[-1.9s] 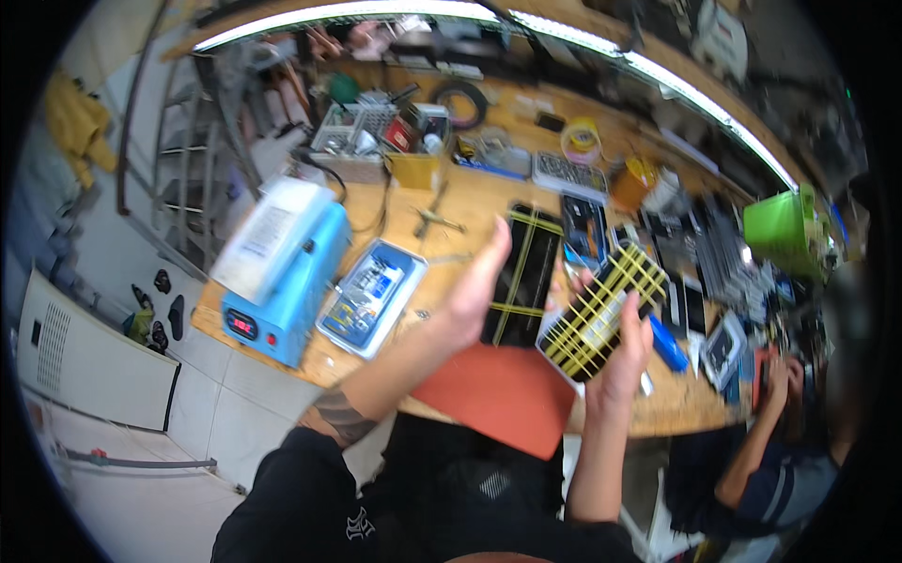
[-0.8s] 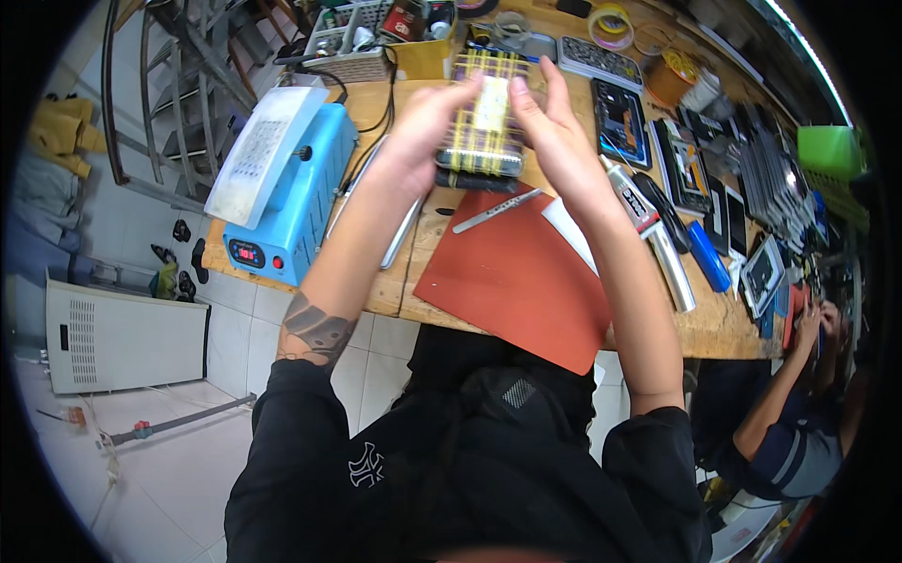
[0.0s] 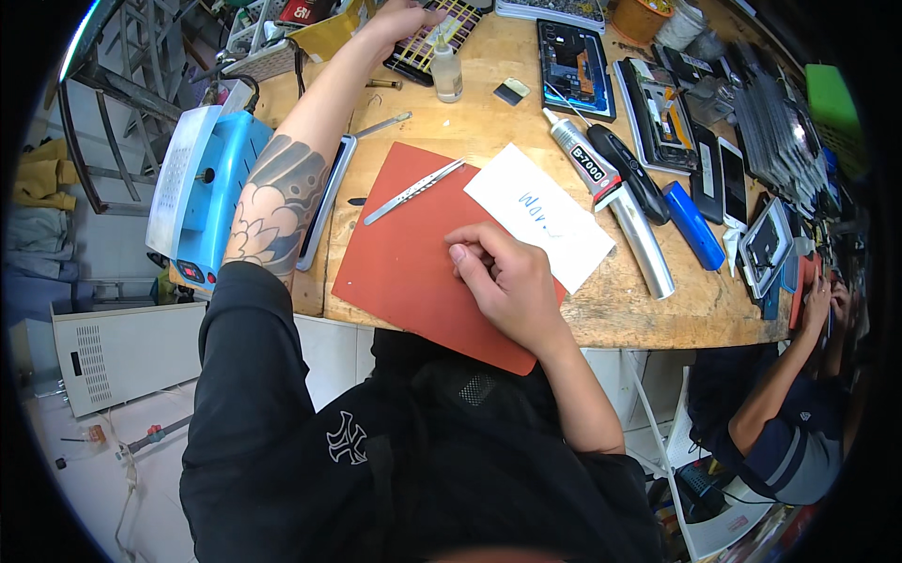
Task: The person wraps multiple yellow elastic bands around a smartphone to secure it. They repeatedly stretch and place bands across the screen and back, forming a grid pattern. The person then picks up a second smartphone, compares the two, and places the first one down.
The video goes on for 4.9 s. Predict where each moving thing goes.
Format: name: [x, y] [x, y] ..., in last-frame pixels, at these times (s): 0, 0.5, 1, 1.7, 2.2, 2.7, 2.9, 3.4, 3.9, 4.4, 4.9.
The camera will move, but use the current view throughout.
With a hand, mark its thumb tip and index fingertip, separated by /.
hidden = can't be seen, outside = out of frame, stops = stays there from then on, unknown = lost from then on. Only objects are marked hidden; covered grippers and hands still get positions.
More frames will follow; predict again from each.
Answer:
blue smartphone with exposed internals: [326, 200] [326, 200] [319, 167] [285, 140] [247, 202] [222, 237] [219, 239] [217, 243] [219, 242] [221, 240] [228, 249]
blue gradient phone back cover: hidden hidden hidden [308, 197] [318, 198] [311, 220] [311, 216] [305, 214] [304, 215] stops
shallow clear plastic tray: [328, 205] [328, 205] [328, 205] [328, 205] [322, 205] [318, 224] [318, 218] [314, 217] [313, 218] [308, 224] [313, 228]
left hand: [446, 21]/[433, 26] [433, 23]/[414, 21] [314, 204]/[290, 173] [266, 180]/[262, 156] [193, 227]/[187, 197] [158, 269]/[148, 245] [155, 268]/[148, 240] [151, 267]/[147, 236] [153, 268]/[148, 239] [153, 269]/[150, 238] [148, 271]/[160, 232]
right hand: [461, 250]/[456, 242] [463, 248]/[459, 241] [463, 250]/[461, 241] [331, 176]/[329, 170] [342, 170]/[312, 166] [349, 204]/[321, 195] [360, 204]/[330, 192] [360, 207]/[329, 192] [361, 210]/[333, 194] [355, 202]/[338, 193] [308, 157]/[299, 153]

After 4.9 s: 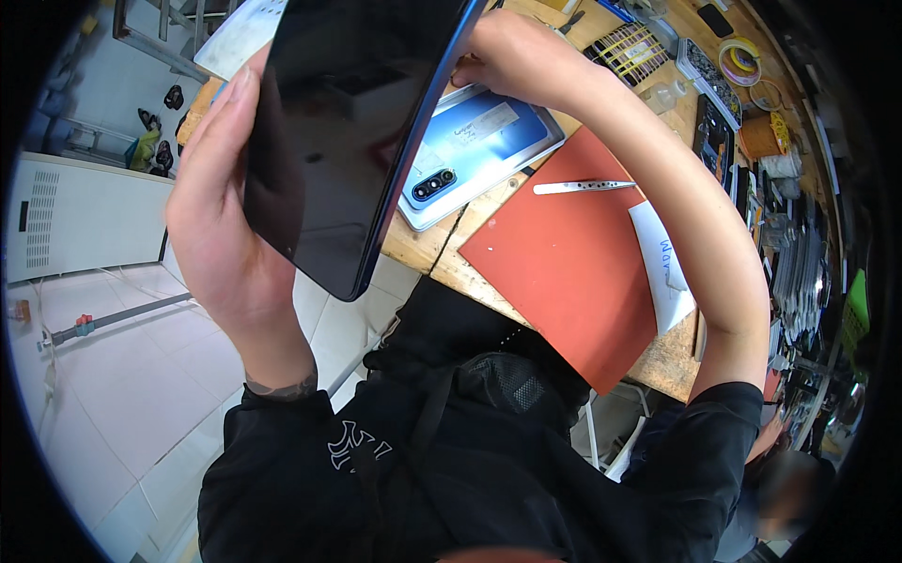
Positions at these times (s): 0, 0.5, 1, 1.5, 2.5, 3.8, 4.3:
blue smartphone with exposed internals: [352, 127] [259, 112] [298, 113] [333, 121] [561, 260] [549, 257] [549, 257]
blue gradient phone back cover: [472, 145] [472, 145] [472, 145] [472, 145] [472, 145] [469, 164] [466, 171]
left hand: [202, 94]/[270, 35] [158, 107]/[228, 51] [168, 112]/[240, 52] [160, 139]/[244, 50] [554, 299]/[579, 288] [416, 157]/[418, 141] [415, 156]/[420, 142]
right hand: [462, 73]/[450, 63] [451, 68]/[432, 61] [445, 84]/[444, 73] [456, 77]/[447, 66] [480, 73]/[479, 71] [467, 136]/[469, 134] [469, 138]/[472, 134]

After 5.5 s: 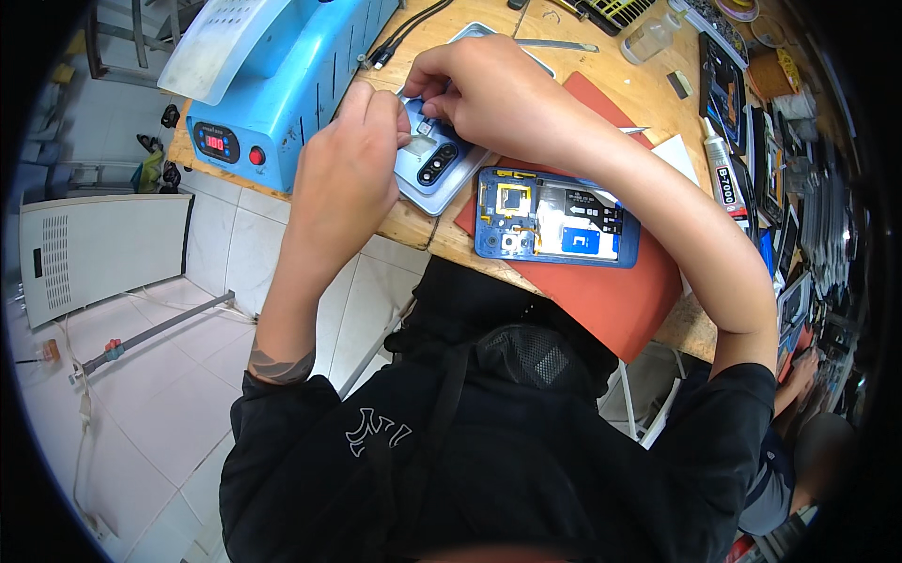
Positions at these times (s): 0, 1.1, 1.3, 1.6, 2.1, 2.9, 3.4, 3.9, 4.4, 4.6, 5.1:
blue smartphone with exposed internals: [555, 217] [555, 217] [555, 217] [555, 217] [560, 221] [615, 173] [633, 239] [633, 243] [636, 242] stops
blue gradient phone back cover: [444, 144] [473, 100] stops
small SIM card tray: [426, 127] [431, 105] stops
left hand: [393, 133]/[394, 124] [426, 152]/[421, 127] [428, 169]/[421, 132] [444, 189]/[431, 115] [509, 274]/[548, 177] [624, 175]/[610, 99] [638, 235]/[655, 216] [621, 236]/[638, 215] [630, 238]/[641, 215] [652, 241]/[663, 218] [636, 239]/[645, 214]
right hand: [432, 104]/[419, 91] [533, 47]/[527, 31] [567, 47]/[563, 35] outside outside outside [737, 275]/[744, 230] [694, 266]/[697, 234] [691, 258]/[697, 229] stops

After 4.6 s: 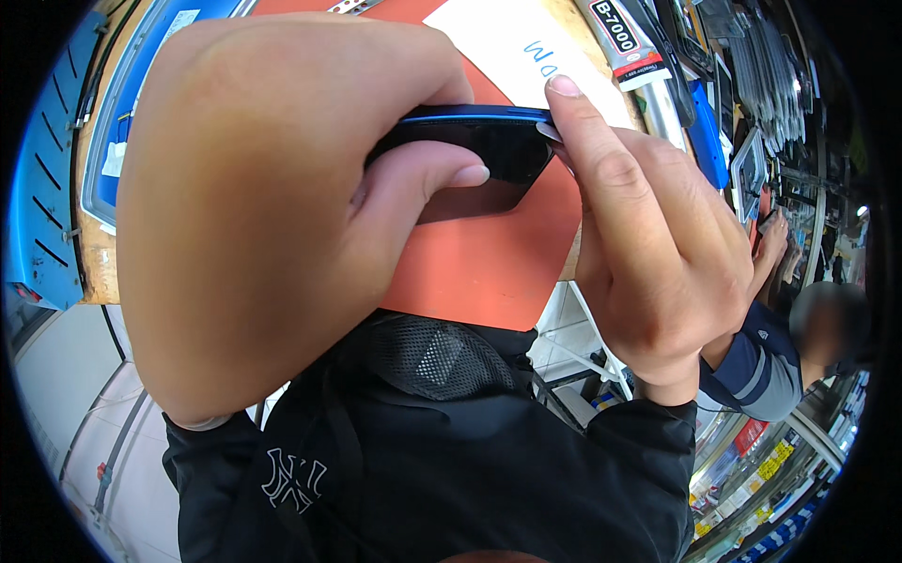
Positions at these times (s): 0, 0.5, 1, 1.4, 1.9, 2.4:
blue smartphone with exposed internals: [465, 152] [477, 152] [483, 144] [480, 138] [484, 154] [496, 162]
small thin pry blade: [548, 132] [541, 132] [502, 137] [488, 133] [492, 157] [503, 169]
left hand: [469, 150]/[469, 97] [440, 157]/[431, 106] [434, 164]/[430, 112] [425, 165]/[435, 115] [412, 187]/[416, 141] [416, 201]/[418, 154]
right hand: [580, 144]/[571, 85] [580, 148]/[570, 84] [565, 187]/[546, 86] [531, 187]/[533, 80] [542, 209]/[525, 102] [564, 217]/[541, 135]

